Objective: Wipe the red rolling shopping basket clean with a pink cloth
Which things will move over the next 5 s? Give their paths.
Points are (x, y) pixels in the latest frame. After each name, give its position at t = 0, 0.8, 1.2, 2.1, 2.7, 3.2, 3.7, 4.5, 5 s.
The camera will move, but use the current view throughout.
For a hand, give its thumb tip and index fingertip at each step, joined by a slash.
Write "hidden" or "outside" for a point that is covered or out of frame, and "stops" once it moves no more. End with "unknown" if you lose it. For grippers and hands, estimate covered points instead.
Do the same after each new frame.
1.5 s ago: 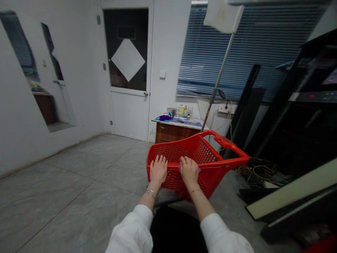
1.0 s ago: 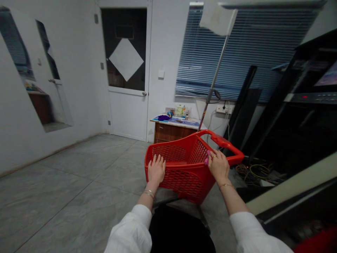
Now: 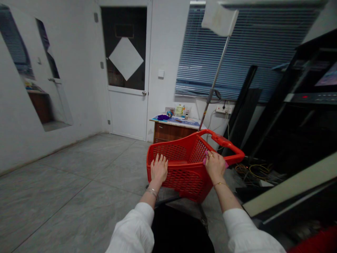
pink cloth: (210, 160) (210, 160) (176, 166) (195, 164) (174, 166) (209, 159) (189, 164) (182, 164) (197, 163)
right hand: (207, 156)/(207, 152) (208, 156)/(207, 153) (177, 161)/(177, 157) (196, 159)/(195, 156) (174, 162)/(174, 158) (208, 157)/(207, 153) (190, 159)/(189, 157) (183, 162)/(182, 157) (194, 160)/(193, 156)

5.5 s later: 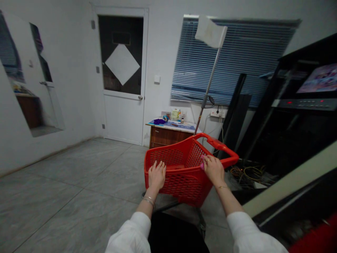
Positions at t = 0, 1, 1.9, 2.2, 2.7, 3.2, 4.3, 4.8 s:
pink cloth: (204, 164) (210, 161) (201, 164) (174, 170) (203, 163) (198, 166) (205, 161) (199, 166)
right hand: (204, 160)/(203, 157) (209, 160)/(208, 156) (199, 163)/(197, 159) (173, 169)/(172, 164) (200, 163)/(199, 159) (199, 163)/(197, 160) (205, 162)/(203, 158) (195, 165)/(193, 162)

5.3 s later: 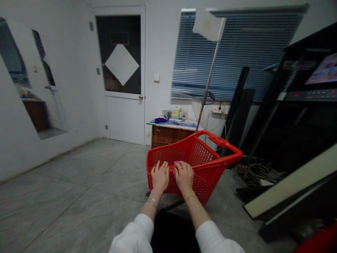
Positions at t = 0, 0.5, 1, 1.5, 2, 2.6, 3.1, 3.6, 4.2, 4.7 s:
red rolling shopping basket: (190, 168) (189, 170) (189, 169) (188, 170) (188, 171) (189, 168) (189, 169) (188, 171) (186, 174) (184, 173)
pink cloth: (178, 167) (211, 159) (180, 169) (197, 164) (206, 162) (173, 170) (200, 163) (197, 166) (211, 163) (207, 167)
left hand: (167, 168)/(169, 163) (167, 168)/(169, 163) (166, 169)/(168, 164) (168, 169)/(170, 164) (167, 169)/(169, 164) (167, 169)/(169, 164) (169, 169)/(170, 164) (166, 169)/(168, 165) (159, 169)/(162, 169) (189, 171)/(190, 170)
right hand: (178, 167)/(177, 163) (213, 158)/(212, 155) (181, 169)/(180, 164) (196, 164)/(194, 160) (206, 162)/(205, 157) (175, 170)/(173, 164) (198, 164)/(196, 159) (197, 164)/(196, 161) (212, 162)/(211, 159) (208, 163)/(207, 160)

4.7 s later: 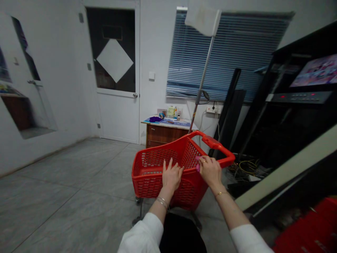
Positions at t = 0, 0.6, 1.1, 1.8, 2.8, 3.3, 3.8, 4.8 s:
red rolling shopping basket: (177, 171) (173, 170) (161, 167) (159, 168) stops
pink cloth: (200, 164) (211, 158) (196, 155) (189, 156) (203, 155) (206, 154) (204, 152) (184, 158)
left hand: (182, 169)/(183, 168) (170, 163)/(171, 166) (185, 156)/(186, 154) (182, 157)/(185, 156) (183, 157)/(186, 158) (183, 158)/(186, 158) (184, 158)/(188, 158) (176, 160)/(178, 155)
right hand: (201, 161)/(199, 158) (210, 157)/(212, 154) (195, 154)/(195, 151) (190, 160)/(187, 154) (201, 159)/(202, 150) (204, 156)/(211, 149) (202, 155)/(206, 145) (183, 160)/(182, 155)

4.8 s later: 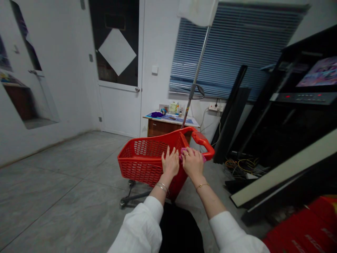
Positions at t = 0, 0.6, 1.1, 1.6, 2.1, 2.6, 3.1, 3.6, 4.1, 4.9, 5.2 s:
red rolling shopping basket: (161, 163) (162, 163) (162, 163) (163, 163) (164, 163) (164, 163) (174, 165) (191, 168) (188, 165) (184, 170) (186, 171)
pink cloth: (186, 153) (190, 156) (189, 155) (190, 154) (189, 155) (196, 156) (209, 155) (217, 159) (205, 158) (205, 153) (205, 152)
left hand: (178, 155)/(180, 150) (178, 155)/(181, 151) (178, 156)/(181, 152) (178, 155)/(181, 152) (179, 155)/(181, 153) (180, 156)/(182, 153) (165, 159)/(166, 157) (187, 167)/(186, 163) (182, 170)/(179, 166) (173, 165)/(169, 155) (174, 167)/(169, 157)
right hand: (185, 155)/(184, 150) (191, 155)/(189, 148) (189, 155)/(189, 149) (189, 156)/(190, 149) (190, 156)/(190, 149) (195, 156)/(195, 149) (208, 154)/(207, 149) (215, 160)/(216, 153) (205, 158)/(205, 152) (206, 153)/(204, 149) (207, 153)/(204, 149)

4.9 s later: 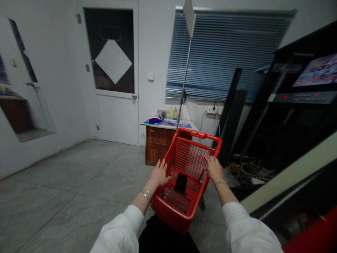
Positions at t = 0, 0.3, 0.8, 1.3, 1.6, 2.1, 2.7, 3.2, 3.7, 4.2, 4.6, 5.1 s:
red rolling shopping basket: (184, 181) (186, 182) (192, 189) (193, 181) (193, 176) stops
pink cloth: (205, 161) (205, 160) (209, 162) (208, 153) (200, 144) (202, 145) (186, 145) (189, 144) (193, 146) (194, 147) (185, 145) (181, 145)
left hand: (172, 177)/(167, 165) (173, 179)/(167, 168) (184, 165)/(179, 152) (174, 156)/(174, 148) (172, 156)/(173, 148) (172, 157)/(174, 149) (173, 156)/(174, 148) (174, 158)/(174, 149) (174, 157)/(175, 149) (174, 158)/(175, 149) (178, 159)/(174, 148) (182, 156)/(173, 148)
right hand: (206, 161)/(204, 157) (208, 161)/(204, 156) (213, 167)/(207, 160) (210, 150)/(209, 146) (200, 143)/(201, 140) (201, 146)/(202, 142) (188, 144)/(187, 140) (190, 144)/(190, 139) (195, 145)/(195, 141) (196, 145)/(195, 141) (188, 145)/(186, 140) (183, 145)/(181, 140)

